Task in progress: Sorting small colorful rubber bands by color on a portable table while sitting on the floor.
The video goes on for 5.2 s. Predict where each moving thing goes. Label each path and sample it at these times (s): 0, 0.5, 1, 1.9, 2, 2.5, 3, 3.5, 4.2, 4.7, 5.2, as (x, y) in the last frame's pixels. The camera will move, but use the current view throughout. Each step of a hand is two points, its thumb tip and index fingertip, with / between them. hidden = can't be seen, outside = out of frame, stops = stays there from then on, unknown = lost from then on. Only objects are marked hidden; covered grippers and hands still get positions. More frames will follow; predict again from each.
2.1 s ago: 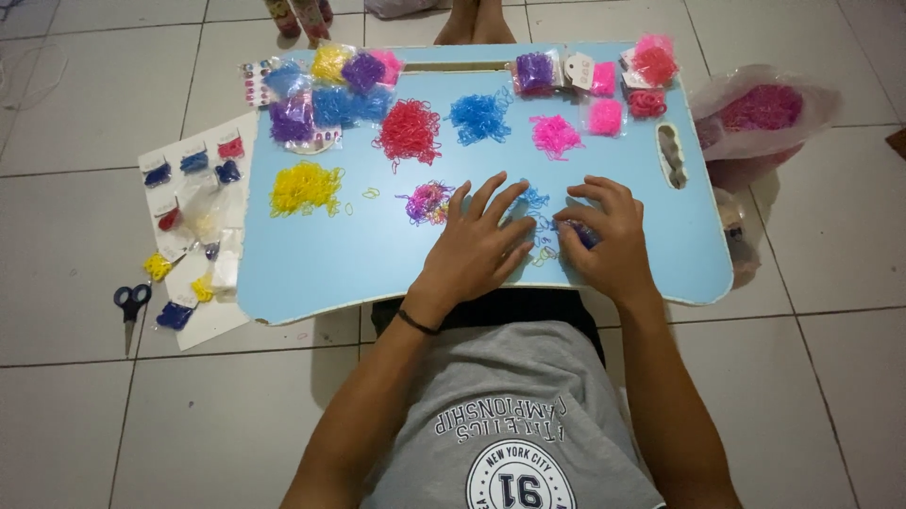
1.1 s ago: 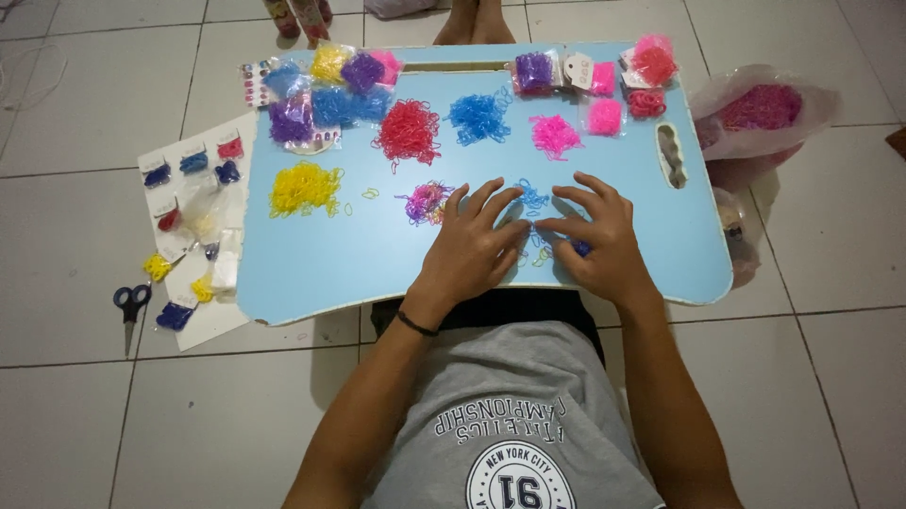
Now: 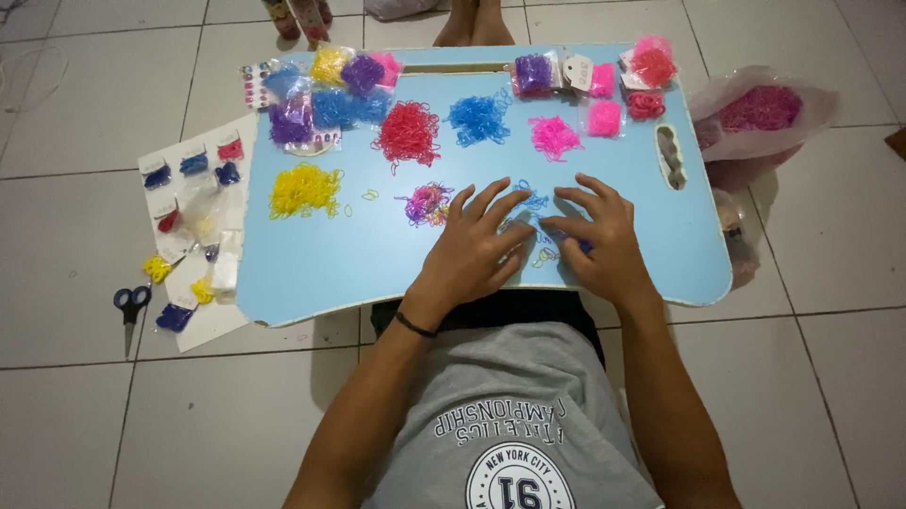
left hand: (519, 253)/(528, 233) (517, 248)/(524, 226) (518, 248)/(522, 229) (520, 243)/(526, 210) (520, 244)/(528, 211) (519, 245)/(529, 211) (521, 245)/(530, 212) (537, 252)/(554, 217) (528, 255)/(543, 234) (531, 253)/(545, 220) (530, 259)/(543, 235)
right hand: (568, 241)/(544, 223) (571, 242)/(545, 224) (570, 239)/(546, 217) (579, 231)/(554, 212) (577, 235)/(552, 214) (567, 233)/(571, 215) (579, 223)/(567, 206) (583, 233)/(573, 213) (568, 235)/(562, 222) (577, 226)/(570, 211) (574, 229)/(569, 215)

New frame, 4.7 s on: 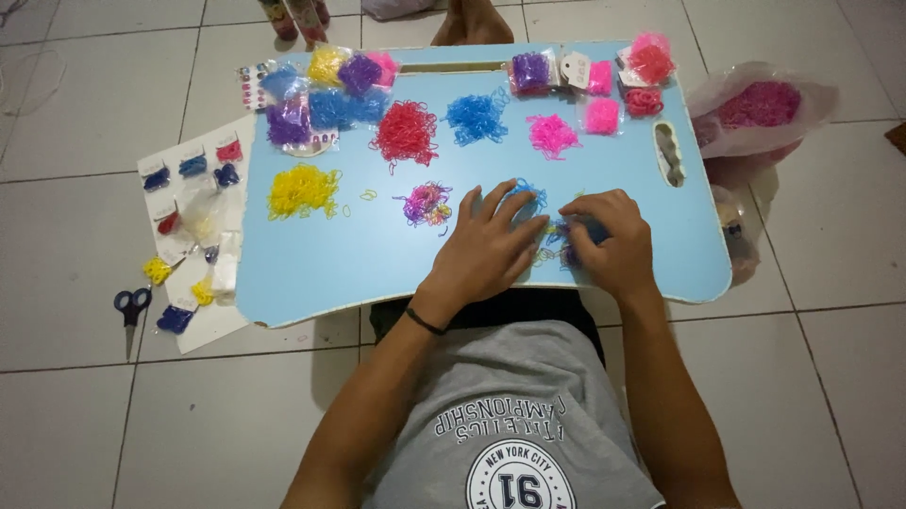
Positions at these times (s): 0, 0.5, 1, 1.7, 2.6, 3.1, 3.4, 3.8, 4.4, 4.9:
left hand: (529, 252)/(543, 219) (528, 258)/(541, 234) (530, 256)/(547, 228) (528, 254)/(537, 237) (528, 247)/(535, 223) (526, 245)/(527, 225) (526, 245)/(527, 224) (529, 251)/(540, 224) (532, 251)/(538, 229) (527, 251)/(535, 230)
right hand: (575, 224)/(568, 210) (572, 228)/(567, 214) (563, 229)/(565, 216) (565, 229)/(565, 218) (567, 226)/(562, 214) (560, 229)/(553, 216) (558, 232)/(549, 209) (595, 217)/(582, 216) (573, 230)/(563, 227) (567, 231)/(568, 227)

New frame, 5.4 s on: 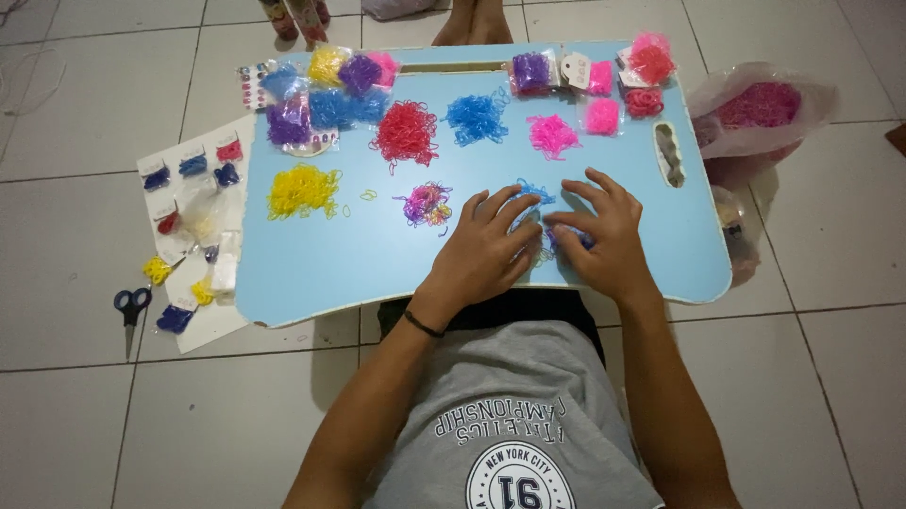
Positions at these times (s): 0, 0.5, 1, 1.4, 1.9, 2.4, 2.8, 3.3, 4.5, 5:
right hand: (559, 234)/(550, 222) (572, 237)/(566, 238) (558, 230)/(564, 221) (564, 230)/(563, 223) (573, 224)/(571, 223) (567, 230)/(567, 227) (568, 228)/(569, 227) (571, 229)/(572, 229) (566, 233)/(565, 235) (562, 234)/(559, 234)

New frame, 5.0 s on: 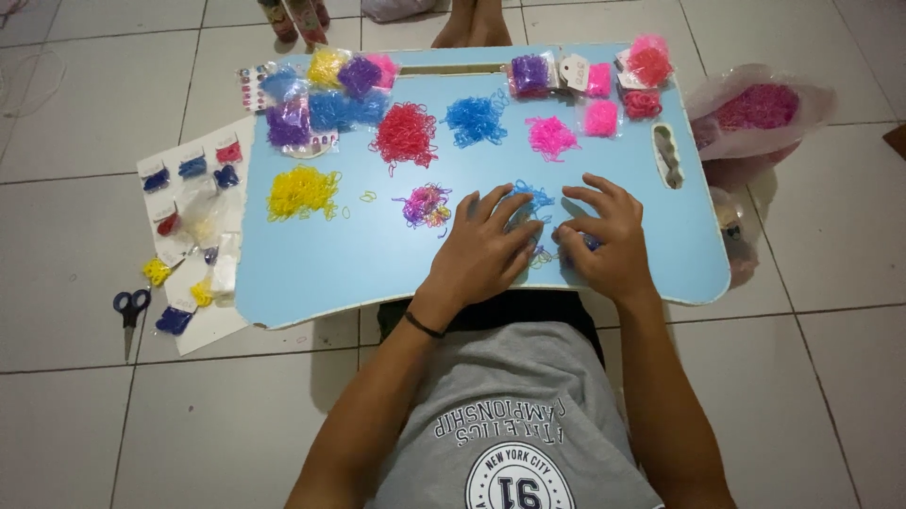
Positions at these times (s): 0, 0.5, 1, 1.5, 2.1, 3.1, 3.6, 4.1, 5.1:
left hand: (527, 250)/(536, 225) (519, 245)/(525, 219) (521, 249)/(527, 226) (518, 247)/(519, 232) (521, 253)/(527, 243) (519, 256)/(529, 242) (518, 257)/(533, 235) (520, 252)/(526, 239) (515, 250)/(519, 236)
right hand: (561, 234)/(558, 234) (559, 231)/(550, 215) (559, 232)/(551, 221) (567, 242)/(555, 234) (561, 243)/(554, 241) (546, 248)/(555, 241) (545, 246)/(550, 239) (565, 218)/(562, 208) (570, 228)/(558, 207)

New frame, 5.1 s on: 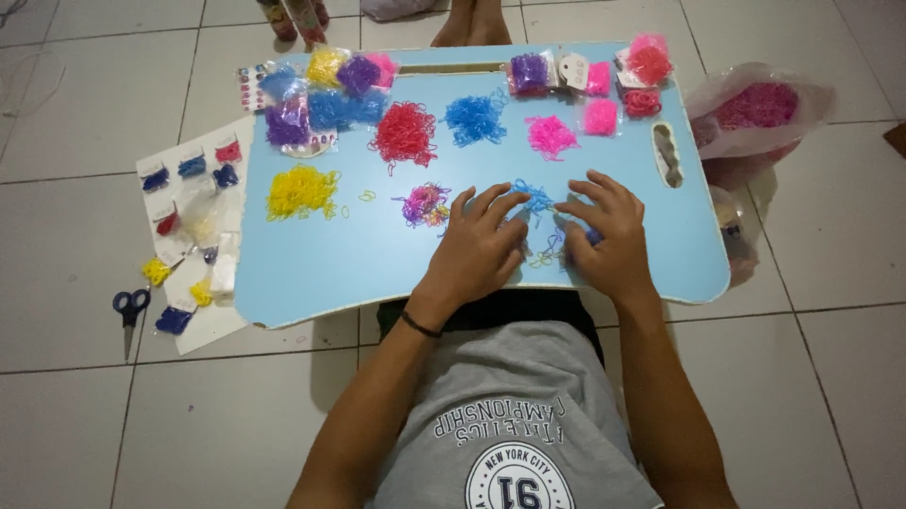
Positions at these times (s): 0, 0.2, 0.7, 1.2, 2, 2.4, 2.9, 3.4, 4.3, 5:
left hand: (514, 250)/(518, 235) (517, 251)/(524, 226) (515, 245)/(516, 227) (518, 248)/(519, 232) (513, 244)/(514, 225) (512, 242)/(516, 222) (519, 259)/(537, 235) (526, 257)/(537, 234) (525, 257)/(533, 237) (525, 259)/(537, 242)
right hand: (569, 227)/(558, 206) (573, 226)/(560, 214) (569, 230)/(560, 229) (559, 239)/(550, 233) (564, 225)/(555, 217) (575, 223)/(568, 201) (591, 216)/(576, 204) (578, 228)/(564, 211) (574, 226)/(563, 202) (581, 223)/(569, 206)

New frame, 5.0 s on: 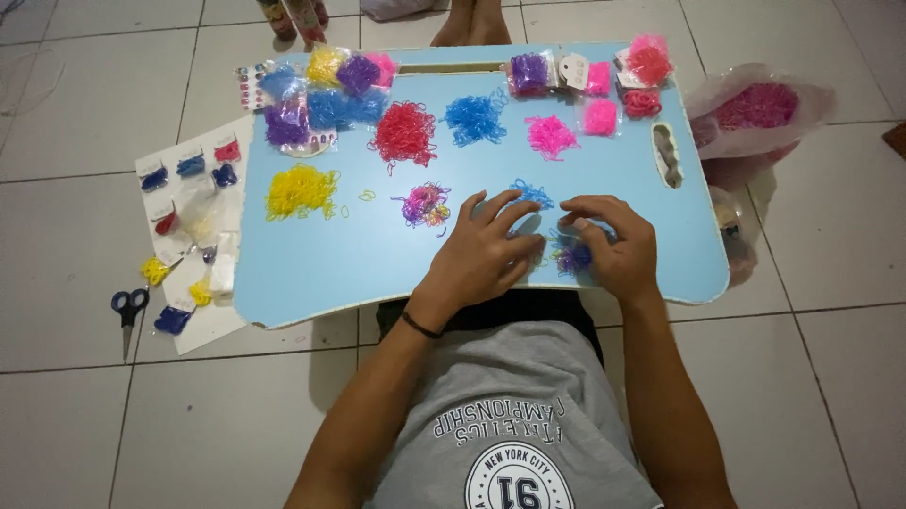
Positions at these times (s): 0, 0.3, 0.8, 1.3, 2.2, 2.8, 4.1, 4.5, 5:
left hand: (526, 259)/(538, 243) (524, 256)/(539, 224) (530, 254)/(526, 242) (535, 265)/(543, 249) (541, 268)/(551, 240) (542, 263)/(555, 229) (535, 255)/(539, 231) (525, 241)/(526, 220) (518, 249)/(527, 236)
right hand: (582, 223)/(570, 206) (575, 229)/(562, 208) (586, 222)/(570, 209) (584, 224)/(567, 210) (584, 222)/(571, 209) (587, 224)/(573, 208) (584, 223)/(569, 209) (568, 240)/(556, 208) (565, 253)/(554, 210)

